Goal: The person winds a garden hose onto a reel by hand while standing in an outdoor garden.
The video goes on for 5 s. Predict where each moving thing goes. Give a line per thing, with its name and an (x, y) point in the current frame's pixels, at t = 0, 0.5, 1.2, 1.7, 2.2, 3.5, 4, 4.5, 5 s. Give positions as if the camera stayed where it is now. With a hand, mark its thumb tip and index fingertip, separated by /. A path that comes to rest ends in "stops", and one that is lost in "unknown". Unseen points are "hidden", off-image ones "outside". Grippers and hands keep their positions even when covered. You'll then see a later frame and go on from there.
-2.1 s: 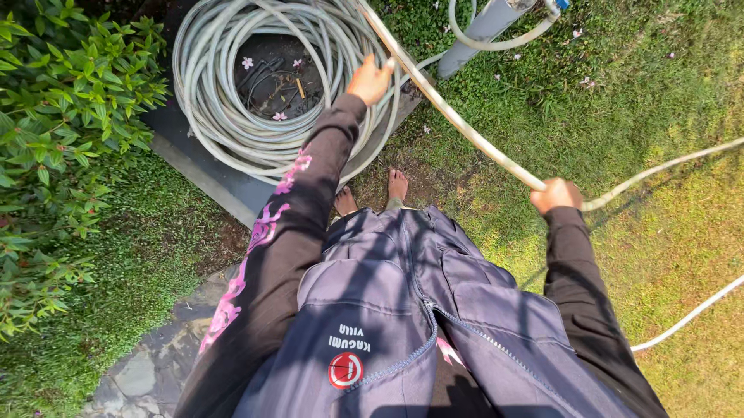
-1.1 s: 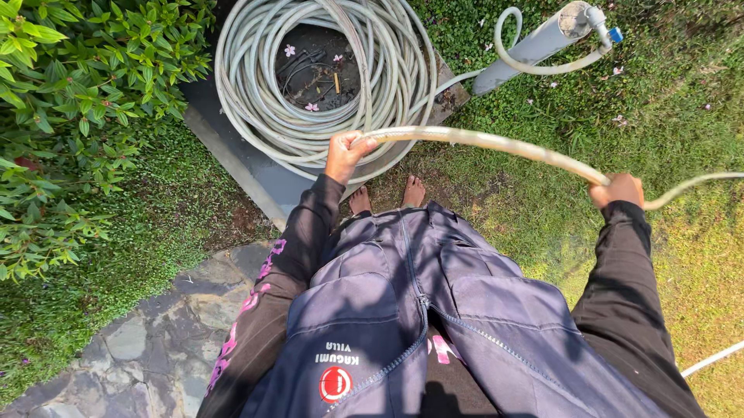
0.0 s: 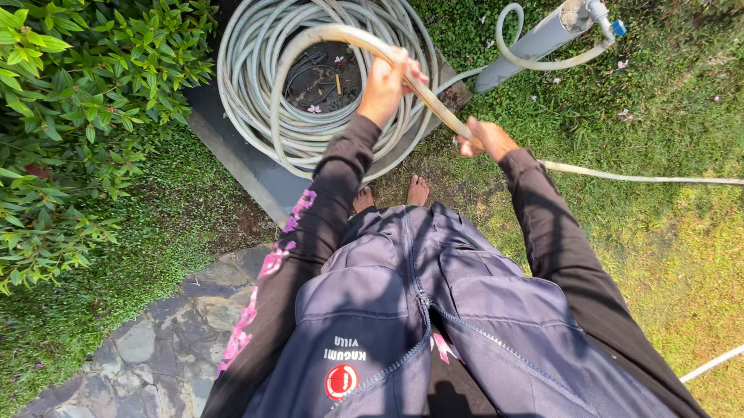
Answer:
pale gray garden hose: (367, 81) (378, 87) (372, 85) (377, 88) (382, 91) (369, 96) (371, 96) (395, 90) (382, 95)
right hand: (473, 119)/(463, 140) (536, 181)/(543, 189) (426, 67)/(432, 86) (475, 185)/(478, 184) (552, 226)/(558, 228) (538, 144)/(544, 154) (391, 105)/(406, 108) (458, 170)/(461, 173) (512, 195)/(519, 204)

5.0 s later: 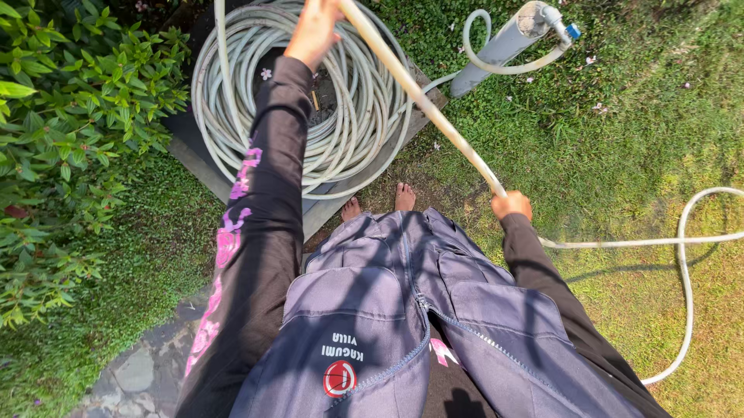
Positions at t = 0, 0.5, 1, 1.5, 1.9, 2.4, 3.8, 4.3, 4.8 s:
left hand: outside (424, 167)/(420, 153) (394, 69)/(402, 80) (396, 62)/(393, 69) (448, 191)/(452, 156) (403, 146)/(396, 158) (434, 125)/(432, 119) (334, 18)/(354, 29) unknown
right hand: (492, 189)/(500, 198) (375, 89)/(384, 93) (414, 146)/(422, 140) (523, 211)/(525, 213) (453, 177)/(463, 172) (505, 166)/(513, 164) (353, 78)/(371, 64) (415, 162)/(418, 163) (453, 149)/(460, 161)

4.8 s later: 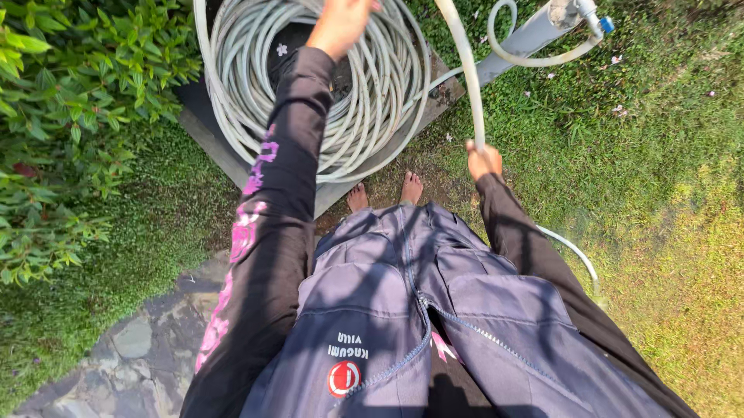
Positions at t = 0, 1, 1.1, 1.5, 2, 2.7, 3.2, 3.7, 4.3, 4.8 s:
right hand: (467, 142)/(473, 155) outside/(472, 12) (463, 13)/(464, 27) (407, 152)/(411, 146) (508, 175)/(509, 173) (561, 132)/(565, 146) (492, 45)/(486, 64) (487, 20)/(476, 35) (494, 24)/(484, 63) (416, 112)/(410, 125)

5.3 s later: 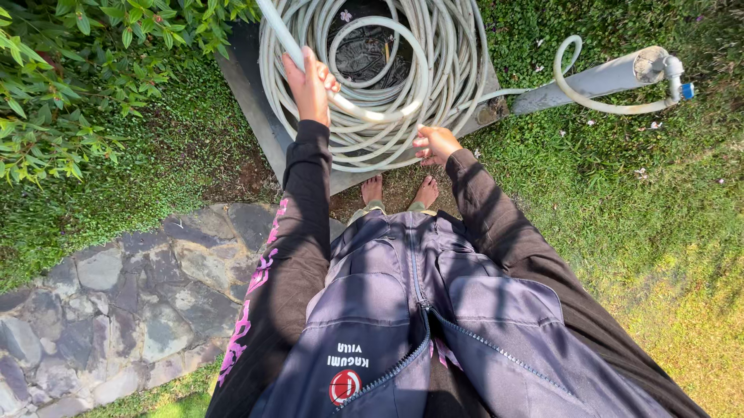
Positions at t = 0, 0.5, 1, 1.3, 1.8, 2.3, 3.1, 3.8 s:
pale gray garden hose: (423, 72) (419, 70) (415, 74) (403, 70) (428, 70) (431, 97) (432, 89) (473, 59)
left hand: (307, 51)/(306, 55) (410, 71)/(416, 84) (419, 106)/(418, 99) (361, 58)/(367, 10) (365, 57)/(361, 40) (364, 38)/(366, 37) (439, 113)/(446, 118) (500, 15)/(509, 20)
right hand: (421, 127)/(418, 136) (440, 34)/(440, 32) (419, 41)/(428, 32) (407, 67)/(410, 54) (401, 89)/(405, 62) (446, 195)/(455, 186) (509, 103)/(499, 98) (495, 90)/(490, 92)

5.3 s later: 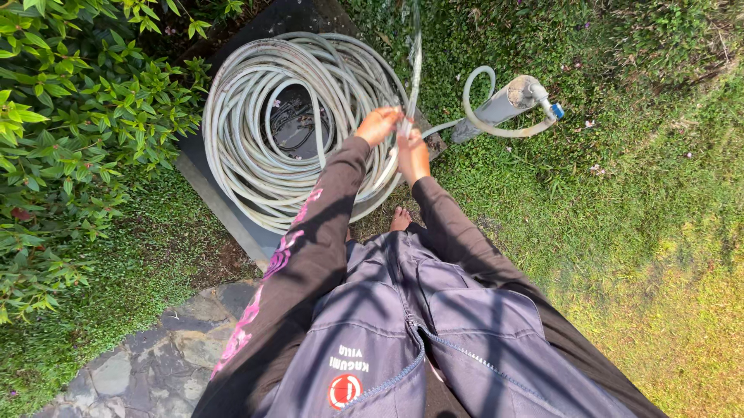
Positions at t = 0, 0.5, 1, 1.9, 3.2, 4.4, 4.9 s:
pale gray garden hose: (349, 125) (350, 129) (344, 129) (347, 127) (334, 125) (303, 134) (333, 143)
left hand: (398, 112)/(402, 114) (404, 153)/(399, 151) (395, 160)/(389, 156) (391, 151)/(386, 149) (375, 103)/(382, 103) (334, 187)/(328, 183) (342, 187)/(333, 183)
right hand: (400, 131)/(402, 135) (444, 68)/(427, 73) (450, 38)/(442, 36) (420, 56)/(422, 55) (380, 133)/(376, 138) (338, 102)/(340, 106) (460, 108)/(462, 108)

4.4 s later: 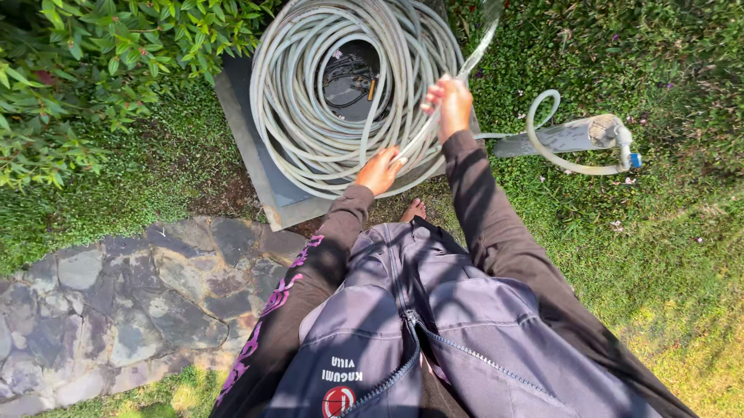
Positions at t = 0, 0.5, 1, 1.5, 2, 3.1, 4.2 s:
pale gray garden hose: (395, 98) (417, 118) (427, 116) (428, 123) (436, 125) (435, 121) (403, 121)
blue tap handle: (635, 160) (635, 160) (644, 190) hidden hidden (641, 203) (660, 174)
left hand: (402, 161)/(397, 155) (409, 164)/(400, 157) (414, 167)/(403, 158) (424, 174)/(415, 165) (458, 178)/(451, 168) (447, 185)/(442, 173) (405, 174)/(399, 163)
right hand: (444, 80)/(444, 85) (554, 132)/(556, 132) (641, 192)/(656, 198) (629, 192)/(636, 202) (618, 193)/(618, 200) (615, 189)/(592, 203) (405, 152)/(412, 156)

